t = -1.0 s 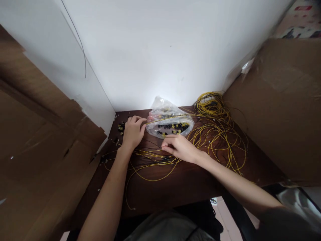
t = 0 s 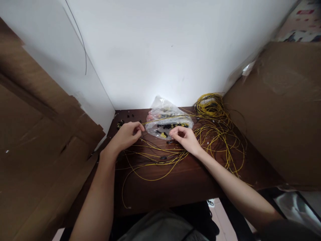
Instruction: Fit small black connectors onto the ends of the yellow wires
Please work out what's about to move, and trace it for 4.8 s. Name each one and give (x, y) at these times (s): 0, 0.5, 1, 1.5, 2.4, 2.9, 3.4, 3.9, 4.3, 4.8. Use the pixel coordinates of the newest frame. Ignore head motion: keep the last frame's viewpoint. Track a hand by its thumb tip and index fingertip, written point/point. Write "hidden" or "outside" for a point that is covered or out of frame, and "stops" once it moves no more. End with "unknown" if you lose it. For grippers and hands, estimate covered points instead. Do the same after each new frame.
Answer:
left hand: (141, 131)/(144, 133) (139, 141)/(147, 140) (143, 142)/(150, 141) (145, 142)/(151, 140) (147, 142)/(152, 139) (144, 142)/(153, 136) (143, 142)/(152, 142) (145, 141)/(151, 141) (146, 143)/(151, 142) (146, 144)/(150, 144)

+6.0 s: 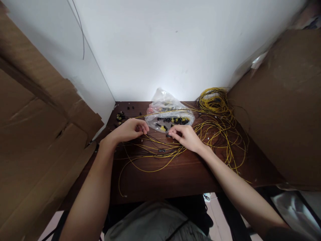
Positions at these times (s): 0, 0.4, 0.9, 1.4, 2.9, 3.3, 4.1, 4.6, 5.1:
thin black wire: (168, 133) (168, 133) (172, 126) (168, 131) (160, 133) (165, 141) (168, 134) (159, 128) (166, 141)
left hand: (145, 134)/(148, 134) (147, 135)/(148, 136) (148, 140)/(148, 141) (162, 130)/(166, 130) (154, 120)/(154, 124) (163, 141)/(164, 146) (165, 131)/(167, 137) (158, 121)/(156, 128) (165, 142)/(165, 142)
right hand: (170, 133)/(169, 136) (169, 132)/(169, 134) (175, 125)/(174, 127) (171, 133)/(170, 135) (169, 141)/(170, 143) stops

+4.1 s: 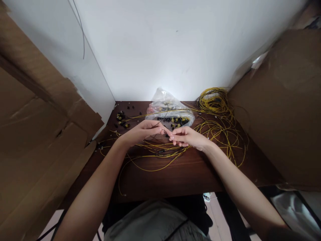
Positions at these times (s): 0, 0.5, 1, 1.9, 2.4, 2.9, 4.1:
thin black wire: (168, 134) (159, 127) (166, 140) (157, 126) (165, 135) (165, 135) (169, 135)
left hand: (165, 130)/(167, 137) (158, 121)/(155, 128) (165, 141)/(165, 141) (154, 115)/(155, 118) (161, 130)/(160, 132) (160, 130)/(159, 132) (167, 133)/(168, 134)

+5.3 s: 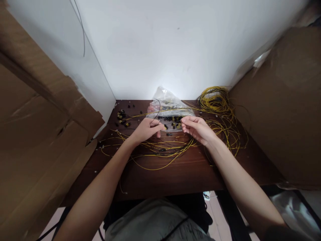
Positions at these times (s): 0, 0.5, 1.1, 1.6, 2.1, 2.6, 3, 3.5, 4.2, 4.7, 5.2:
thin black wire: (171, 127) (173, 124) (173, 122) (168, 116) (164, 116) (166, 116) (173, 123) (172, 124) (172, 125) (172, 126) (175, 125)
left hand: (164, 127)/(164, 134) (170, 128)/(168, 135) (170, 126)/(168, 125) (157, 118)/(155, 113) (145, 111)/(147, 107) (144, 113)/(150, 110) (169, 124)/(171, 125) (171, 126)/(171, 127) (171, 127)/(171, 131) (171, 126)/(170, 131) (170, 130)/(169, 132)
right hand: (182, 121)/(182, 122) (185, 116)/(185, 113) (183, 117)/(181, 112) (180, 121)/(177, 118) (182, 121)/(178, 118) (181, 123)/(178, 118) (176, 126)/(177, 122) (176, 126)/(175, 123) (174, 127)/(173, 125) (172, 127)/(172, 128) (179, 120)/(180, 124)

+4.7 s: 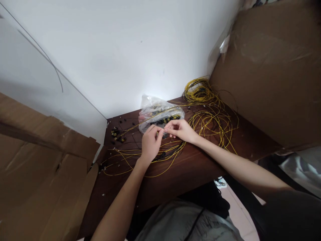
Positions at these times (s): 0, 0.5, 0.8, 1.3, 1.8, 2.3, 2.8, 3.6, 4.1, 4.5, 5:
thin black wire: (164, 129) (167, 128) (170, 121) (166, 129) stops
left hand: (163, 130)/(164, 135) (163, 134)/(164, 136) (156, 132)/(160, 133) (160, 132)/(161, 129) (160, 133)/(162, 133) (160, 131)/(161, 129) (163, 131)/(165, 126) (163, 131)/(166, 126) (165, 132)/(167, 127) (165, 132)/(166, 126) (165, 133)/(168, 128)
right hand: (164, 131)/(165, 131) (168, 123)/(170, 125) (171, 119)/(173, 121) (166, 129)/(170, 131) (168, 127)/(169, 129) (165, 131)/(165, 132) (164, 133)/(164, 133) (165, 130)/(167, 130) (165, 132)/(167, 131) (167, 131)/(168, 132) (168, 131)/(169, 132)

